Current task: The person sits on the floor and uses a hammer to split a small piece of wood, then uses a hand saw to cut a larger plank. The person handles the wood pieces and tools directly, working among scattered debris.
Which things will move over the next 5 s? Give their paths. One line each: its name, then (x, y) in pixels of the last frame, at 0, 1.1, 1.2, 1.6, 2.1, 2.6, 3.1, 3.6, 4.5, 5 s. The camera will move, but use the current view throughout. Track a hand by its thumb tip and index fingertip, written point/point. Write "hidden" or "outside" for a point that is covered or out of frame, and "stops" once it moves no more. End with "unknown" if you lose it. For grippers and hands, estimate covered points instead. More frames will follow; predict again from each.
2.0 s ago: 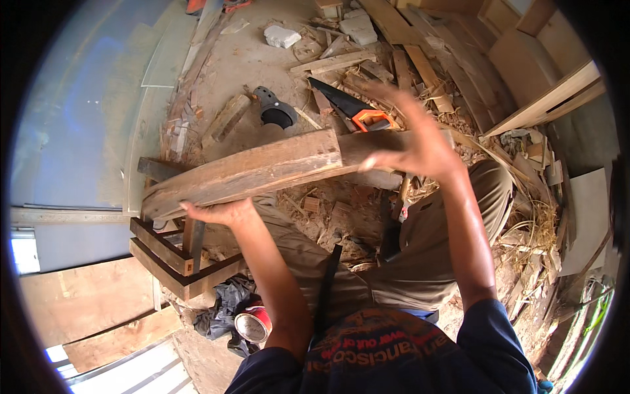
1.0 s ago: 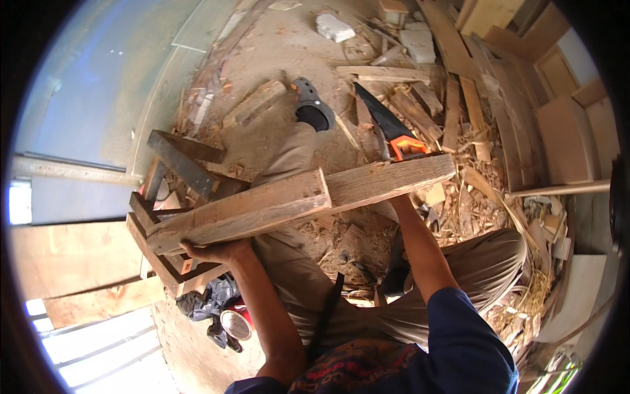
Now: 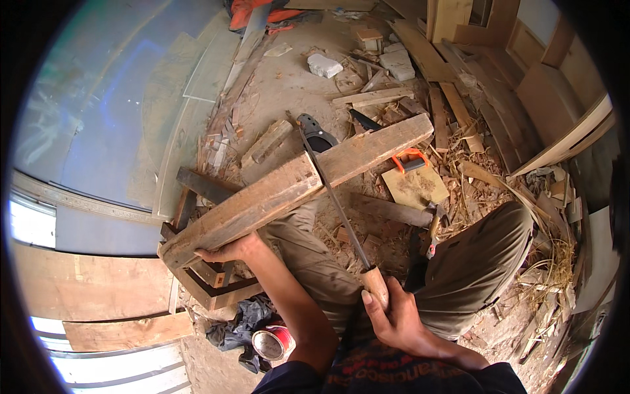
long wooden plank: hidden hidden hidden (313, 174) (333, 205) (321, 222) (299, 224) (306, 228) (375, 139) (411, 146)
short wooden board: hidden hidden hidden (246, 197) (281, 204) (309, 196) (412, 171) (369, 152) (349, 169) (349, 169)
machete with wooden handle: (342, 215) (373, 257) (386, 261) (398, 191) (393, 207) (399, 207) stops
right hand: (365, 297)/(378, 295) (397, 332)/(404, 314) (403, 327)/(409, 317) (390, 216)/(401, 218) (380, 233)/(386, 231) (381, 230)/(392, 196) (417, 194)/(421, 206) (369, 181)/(386, 182) (435, 153)/(442, 111) (469, 148)/(478, 100)

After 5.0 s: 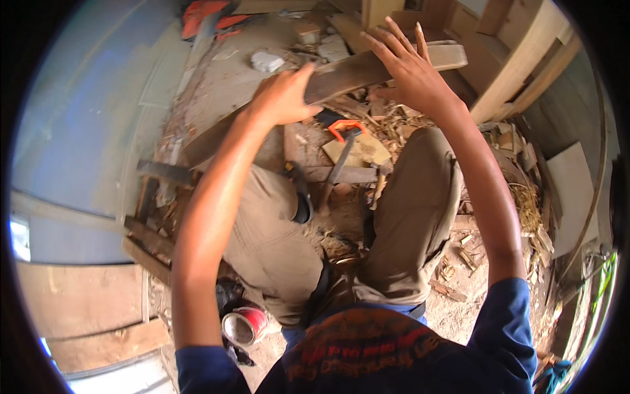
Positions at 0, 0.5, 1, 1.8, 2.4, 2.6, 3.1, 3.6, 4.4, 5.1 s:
long wooden plank: (325, 87) (315, 77) (286, 91) (280, 94) (293, 81) (296, 87) (299, 122) (310, 115) (312, 118) (310, 121)
machete with wooden handle: (336, 171) (336, 171) (336, 171) (333, 158) (381, 139) (415, 151) (400, 141) stops
hand saw with orange handle: (332, 121) (332, 121) (332, 121) (332, 121) (332, 121) (332, 121) (332, 121) (337, 119) (354, 98) (332, 107)
left hand: (316, 112)/(305, 69) (302, 105)/(290, 73) (283, 113)/(266, 84) (269, 120)/(253, 98) (286, 107)/(265, 81) (297, 108)/(282, 81) (298, 133)/(291, 116) (309, 124)/(300, 109) (320, 107)/(313, 114) (322, 109)/(317, 115)
right hand: (375, 79)/(368, 36) (370, 188)/(379, 192) (398, 184)/(408, 182) (322, 218)/(318, 201) (379, 185)/(389, 176) (407, 186)/(419, 176) (337, 155)/(340, 140) (354, 139)/(357, 133) (376, 117)/(379, 120) (343, 126)/(343, 130)

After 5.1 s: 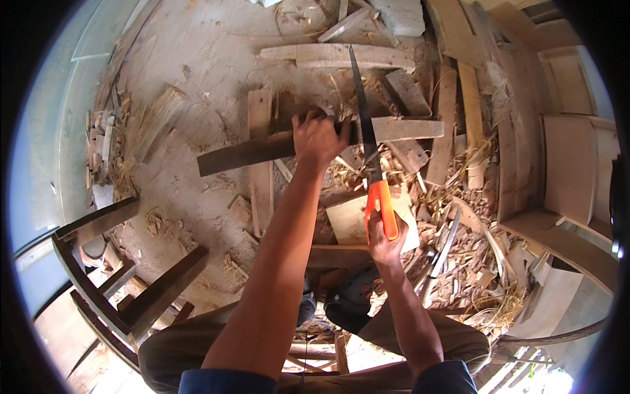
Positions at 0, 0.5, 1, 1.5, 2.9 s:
hand saw with orange handle: (372, 158) (366, 174) (369, 175) (366, 158) (363, 138)
left hand: (346, 124)/(331, 126) (347, 130)/(336, 127) (351, 133)/(334, 126) (351, 135)/(334, 123) (332, 116)/(325, 121)
right hand: (377, 211)/(373, 208) (370, 245)/(372, 243) (375, 240)/(374, 241) (373, 228)/(372, 230) (375, 198)/(375, 205)

